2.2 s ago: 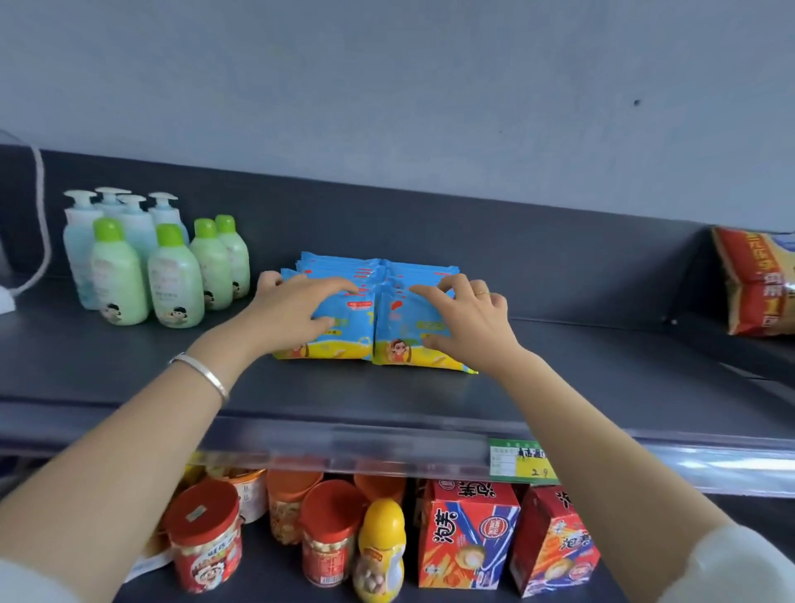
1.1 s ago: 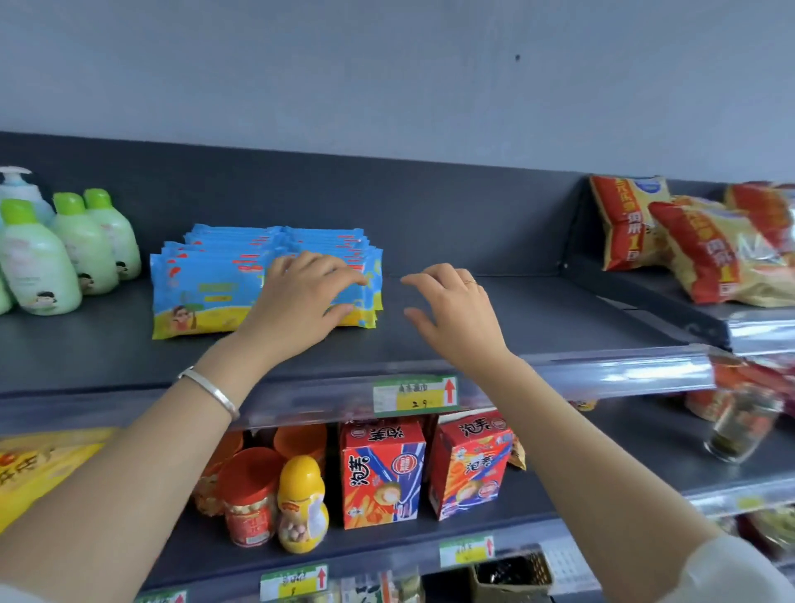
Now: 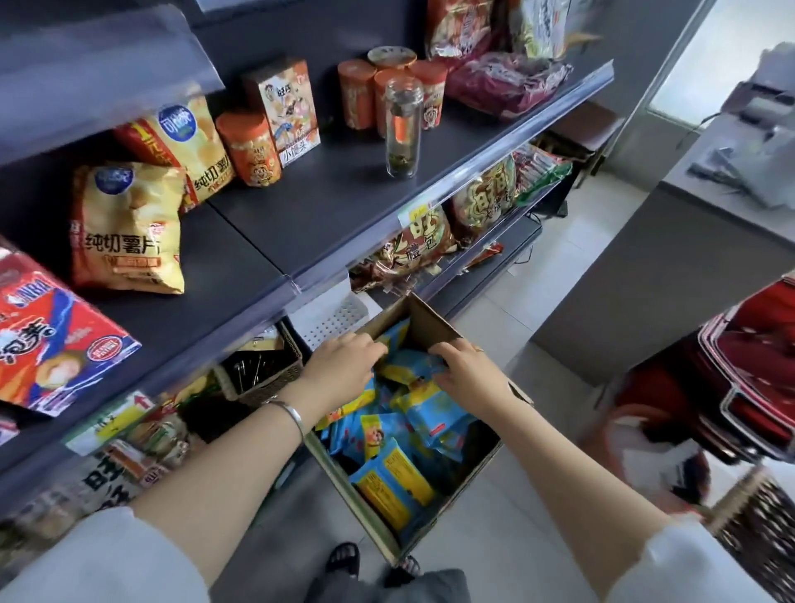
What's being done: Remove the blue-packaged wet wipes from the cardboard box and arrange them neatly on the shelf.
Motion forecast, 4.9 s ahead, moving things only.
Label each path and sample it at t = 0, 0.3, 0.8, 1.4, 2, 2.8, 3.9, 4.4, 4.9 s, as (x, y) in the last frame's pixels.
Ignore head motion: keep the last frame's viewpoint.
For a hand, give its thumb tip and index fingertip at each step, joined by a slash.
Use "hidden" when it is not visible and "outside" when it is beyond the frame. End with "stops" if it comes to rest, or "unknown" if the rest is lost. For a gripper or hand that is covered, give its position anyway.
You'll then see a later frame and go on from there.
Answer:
blue and yellow wet wipes pack: (348, 403) (348, 403) (361, 372) (363, 347) (212, 177) hidden hidden hidden hidden
blue and yellow wet wipes pack: (432, 408) (432, 408) (428, 392) (423, 371) (376, 190) hidden hidden hidden hidden
left hand: (369, 363)/(384, 344) (351, 380)/(373, 360) (349, 384)/(385, 354) (358, 350)/(355, 333) (232, 169)/(208, 120) unknown
right hand: (435, 374)/(429, 348) (448, 399)/(460, 386) (428, 404)/(453, 374) (438, 372)/(436, 358) (392, 169)/(401, 145) unknown

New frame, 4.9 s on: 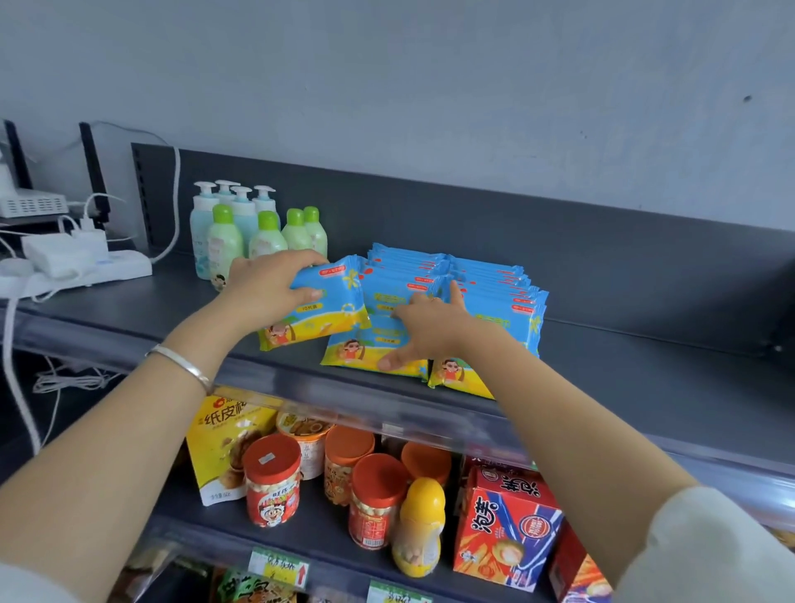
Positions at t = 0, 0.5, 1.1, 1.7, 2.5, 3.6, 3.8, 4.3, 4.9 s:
blue and yellow wet wipes pack: (378, 342) (406, 316) (427, 313) (427, 313) (427, 313) hidden hidden hidden hidden
blue and yellow wet wipes pack: (317, 302) (345, 319) (382, 321) (381, 330) (391, 319) hidden hidden hidden hidden
blue and yellow wet wipes pack: (470, 370) (470, 370) (470, 370) (482, 370) (486, 328) (499, 320) stops
left hand: (318, 283)/(322, 257) (359, 302)/(369, 276) (384, 321)/(405, 265) (384, 339)/(407, 286) (403, 337)/(416, 279) outside outside outside outside
right hand: (376, 362)/(395, 318) (400, 314)/(408, 277) (461, 320)/(461, 301) (459, 388)/(471, 337) (488, 340)/(498, 287) outside outside outside outside

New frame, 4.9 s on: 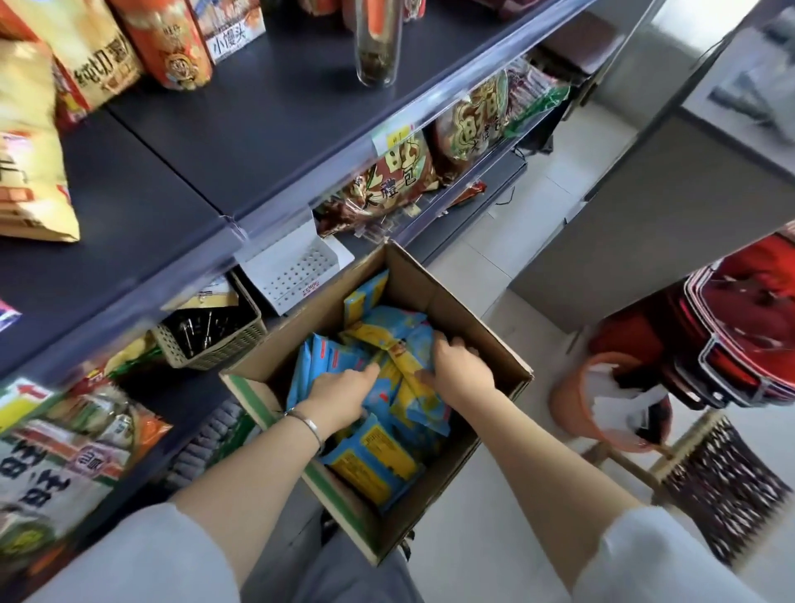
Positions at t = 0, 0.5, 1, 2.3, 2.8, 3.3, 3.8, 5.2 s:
blue and yellow wet wipes pack: (375, 395) (335, 365) (80, 203) hidden hidden hidden hidden hidden
blue and yellow wet wipes pack: (422, 354) (412, 330) (304, 149) hidden hidden hidden hidden hidden
left hand: (361, 405)/(369, 373) (342, 352)/(334, 335) (90, 202)/(62, 136) unknown
right hand: (417, 371)/(437, 331) (433, 346)/(431, 330) (325, 151)/(350, 124) unknown

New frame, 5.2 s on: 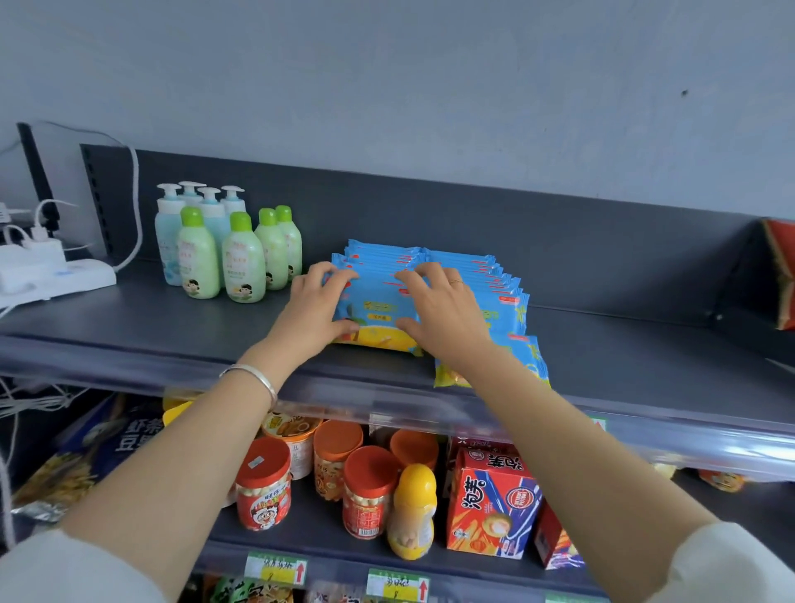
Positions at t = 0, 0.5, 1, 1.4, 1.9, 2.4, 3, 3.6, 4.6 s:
blue and yellow wet wipes pack: (379, 313) (385, 321) (381, 318) (376, 317) (379, 320) (379, 328) (382, 366) stops
blue and yellow wet wipes pack: (497, 362) (494, 368) (492, 366) (458, 324) (459, 322) (459, 325) (466, 323) stops
left hand: (357, 323)/(354, 272) (372, 335)/(380, 276) (372, 340)/(374, 277) (372, 339)/(373, 276) (376, 338)/(375, 280) (373, 335)/(374, 296) (541, 381)/(545, 357) outside outside
right hand: (397, 317)/(399, 273) (446, 369)/(466, 329) (445, 368)/(454, 320) (441, 323)/(449, 292) (439, 332)/(453, 294) (440, 339)/(455, 303) (581, 392)/(586, 366) outside outside

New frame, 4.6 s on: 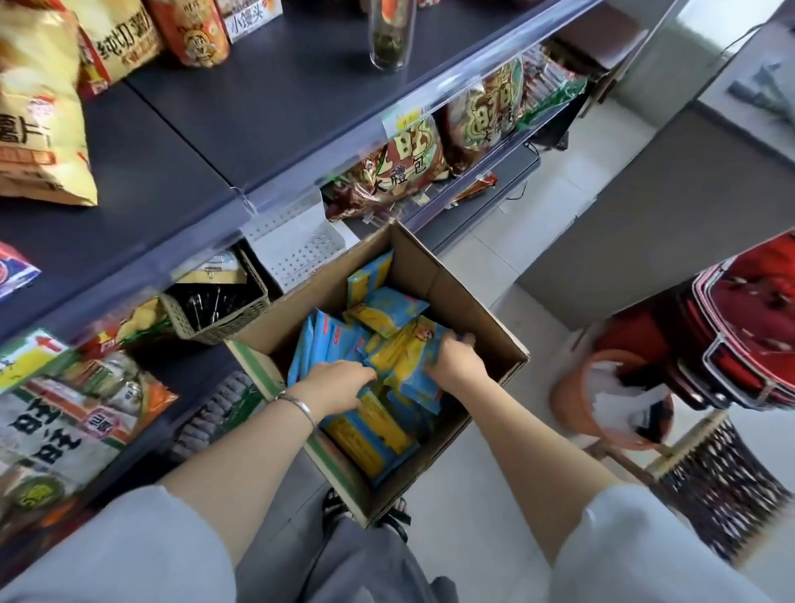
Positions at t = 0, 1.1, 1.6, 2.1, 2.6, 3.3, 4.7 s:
blue and yellow wet wipes pack: (369, 434) (314, 297) (48, 209) hidden hidden hidden hidden
blue and yellow wet wipes pack: (416, 361) (412, 290) (313, 212) hidden hidden hidden hidden
left hand: (363, 403)/(374, 377) (303, 261)/(310, 234) (42, 107)/(63, 155) unknown
right hand: (433, 362)/(444, 339) (427, 279)/(425, 276) (317, 195)/(324, 185) unknown

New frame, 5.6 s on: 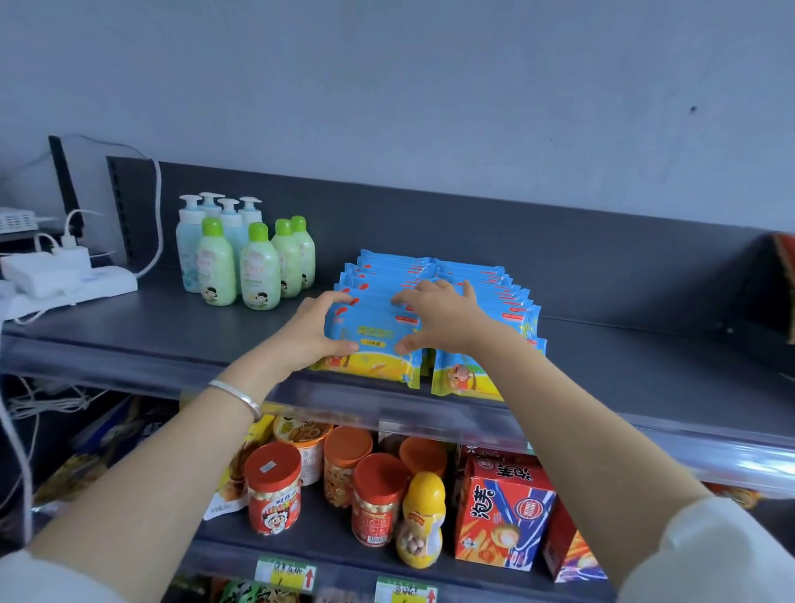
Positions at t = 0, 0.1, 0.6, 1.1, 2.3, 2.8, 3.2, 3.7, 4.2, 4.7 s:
blue and yellow wet wipes pack: (478, 370) (478, 370) (480, 365) (484, 358) (502, 373) hidden hidden hidden hidden hidden
left hand: (360, 344)/(357, 296) (361, 340)/(356, 293) (380, 318)/(383, 291) (452, 341)/(453, 305) (786, 509)/(788, 496) outside outside outside outside outside
right hand: (394, 348)/(393, 298) (392, 344)/(392, 296) (442, 305)/(441, 287) (495, 339)/(525, 310) outside outside outside outside outside outside

